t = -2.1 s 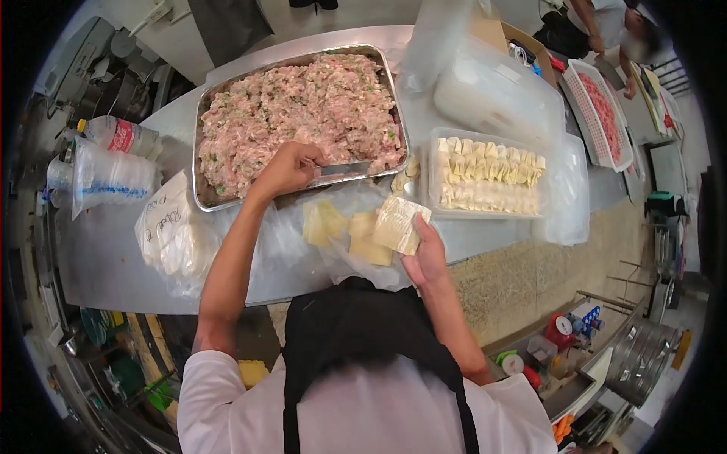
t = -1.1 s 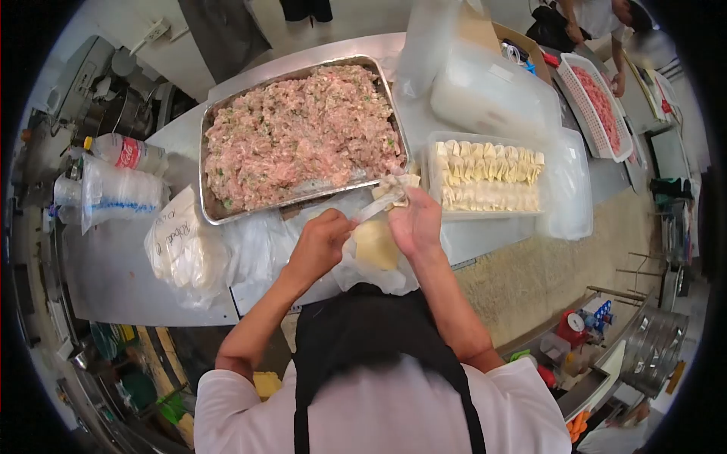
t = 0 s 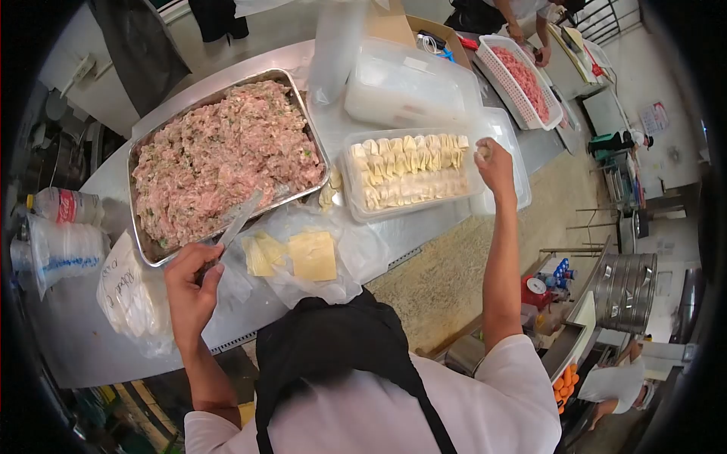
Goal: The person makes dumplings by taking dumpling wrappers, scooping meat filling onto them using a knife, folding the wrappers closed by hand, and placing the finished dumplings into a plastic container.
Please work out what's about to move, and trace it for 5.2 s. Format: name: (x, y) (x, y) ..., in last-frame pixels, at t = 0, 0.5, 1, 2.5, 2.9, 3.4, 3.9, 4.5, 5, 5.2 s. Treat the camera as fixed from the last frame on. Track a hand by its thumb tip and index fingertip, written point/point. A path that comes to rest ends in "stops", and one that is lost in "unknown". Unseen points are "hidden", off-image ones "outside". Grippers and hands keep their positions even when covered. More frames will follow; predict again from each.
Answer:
metal knife: (236, 224) (235, 234) (242, 240) (239, 245) (256, 247) (271, 246) (273, 241) (212, 237) (202, 235) (202, 235)
yellow dumpling wrapper: (482, 151) (467, 151) (462, 143) stops
stack of yellow dumpling wrappers: (312, 255) (312, 255) (312, 255) (303, 261) (308, 252) (303, 254) (307, 255) (313, 266) stops
left hand: (218, 268)/(218, 251) (221, 272)/(221, 252) (226, 272)/(222, 251) (226, 282)/(221, 269) (239, 280)/(234, 267) (261, 276)/(258, 270) (262, 274)/(259, 267) (241, 255)/(248, 238) (295, 284)/(295, 274) (294, 293)/(296, 281)
right hand: (477, 150)/(480, 144) (470, 156)/(474, 144) (314, 270)/(313, 259) (283, 246)/(281, 235) (308, 269)/(309, 257) (307, 266)/(299, 244) (317, 270)/(299, 232) (326, 259)/(307, 252) (314, 261)/(300, 267) (309, 261)/(301, 267)

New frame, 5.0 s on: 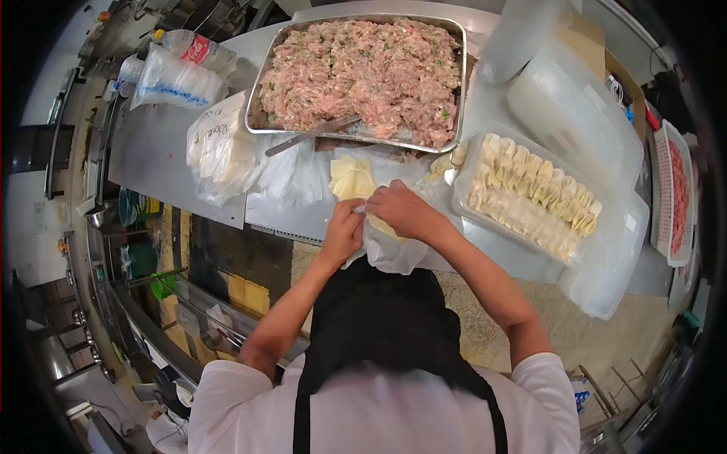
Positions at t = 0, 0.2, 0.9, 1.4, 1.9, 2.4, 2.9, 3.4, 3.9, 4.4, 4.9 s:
stack of yellow dumpling wrappers: (384, 224) (386, 224) (389, 218) (434, 202) (286, 295) (264, 284) (273, 278) (278, 278) (286, 272) (269, 270) (269, 266)
left hand: (359, 222)/(366, 214) (353, 229)/(361, 221) (366, 248)/(362, 240) (364, 247)/(363, 240) (237, 324)/(274, 270) (250, 298)/(240, 288) (254, 283)/(245, 275) (269, 286)/(267, 278) (274, 297)/(254, 271) (268, 284)/(236, 265) (263, 279)/(238, 262)
right hand: (389, 214)/(372, 210) (385, 211)/(375, 212) (397, 219)/(382, 219) (435, 238)/(442, 191) (270, 304)/(277, 285) (256, 267)/(248, 270) (254, 251)/(249, 254) (281, 288)/(289, 267) (279, 268)/(283, 266) (270, 271)/(269, 267) (279, 262)/(258, 271)

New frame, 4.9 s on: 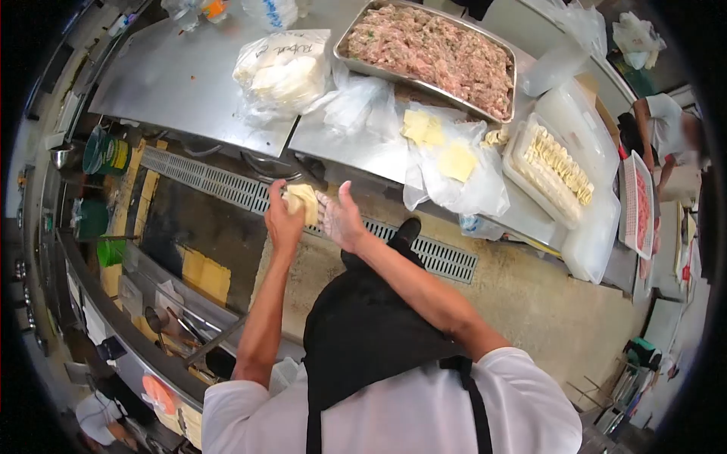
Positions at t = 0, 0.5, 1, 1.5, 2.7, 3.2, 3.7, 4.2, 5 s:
metal knife: (384, 75) (384, 75) (384, 75) (384, 75) (457, 147) (451, 139) (446, 141) (455, 129) (433, 100)
stack of yellow dumpling wrappers: (301, 203) (274, 209) (403, 176) (462, 157) stops
yellow dumpling wrapper: hidden hidden hidden hidden hidden (477, 143) (503, 147) (474, 144) (511, 162)
left hand: (304, 208)/(281, 180) (271, 202)/(257, 178) (418, 164)/(416, 125) (457, 106)/(453, 97) (462, 152)/(450, 142) (469, 149)/(460, 143) (449, 145)/(441, 139) (461, 123)/(458, 117) (453, 75)/(446, 71)
right hand: (352, 179)/(306, 194) (373, 172)/(343, 182) (419, 170)/(412, 146) (497, 170)/(502, 161) (472, 150)/(472, 150) (482, 154)/(483, 153) (515, 156)/(511, 154) (496, 154)/(493, 152) (514, 167)/(505, 160)

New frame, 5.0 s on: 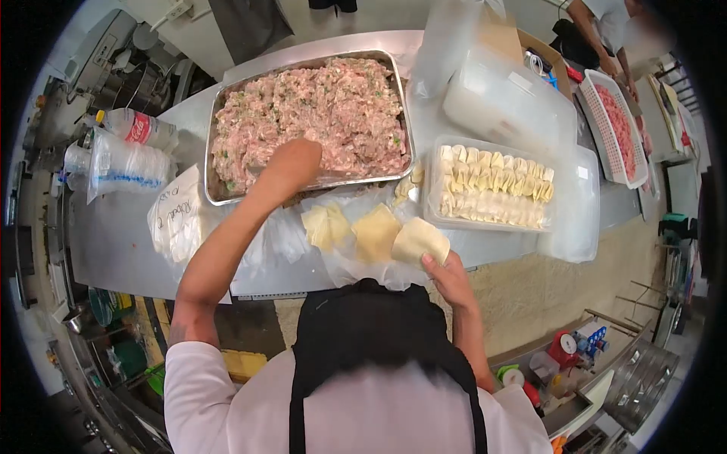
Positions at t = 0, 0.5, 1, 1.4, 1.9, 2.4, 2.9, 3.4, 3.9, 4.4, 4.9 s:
metal knife: (324, 180) (328, 179) (331, 178) (334, 177) (346, 182) (353, 205) (365, 206) (316, 189) (320, 194) (305, 199) (294, 199)
yellow dumpling wrapper: (420, 243) (438, 233) (434, 225) (428, 219) (382, 187) (398, 184) (395, 186) (527, 211) (469, 192) (462, 195) hidden
left hand: (316, 164)/(308, 161) (325, 170)/(323, 169) (301, 163)/(301, 162) (311, 178)/(312, 175) (319, 204)/(330, 188) (330, 228)/(340, 216) (334, 233)/(343, 220) (292, 228)/(297, 210) (299, 230)/(303, 210) (293, 231)/(293, 211) (284, 229)/(285, 214)
right hand: (423, 255)/(415, 238) (446, 246)/(436, 217) (453, 225)/(432, 206) (444, 213)/(431, 191) (411, 173)/(385, 161) (416, 168)/(397, 156) (381, 214)/(380, 190) (530, 188)/(511, 200) (462, 195)/(479, 179) (448, 200)/(463, 181) (376, 240)/(376, 236)

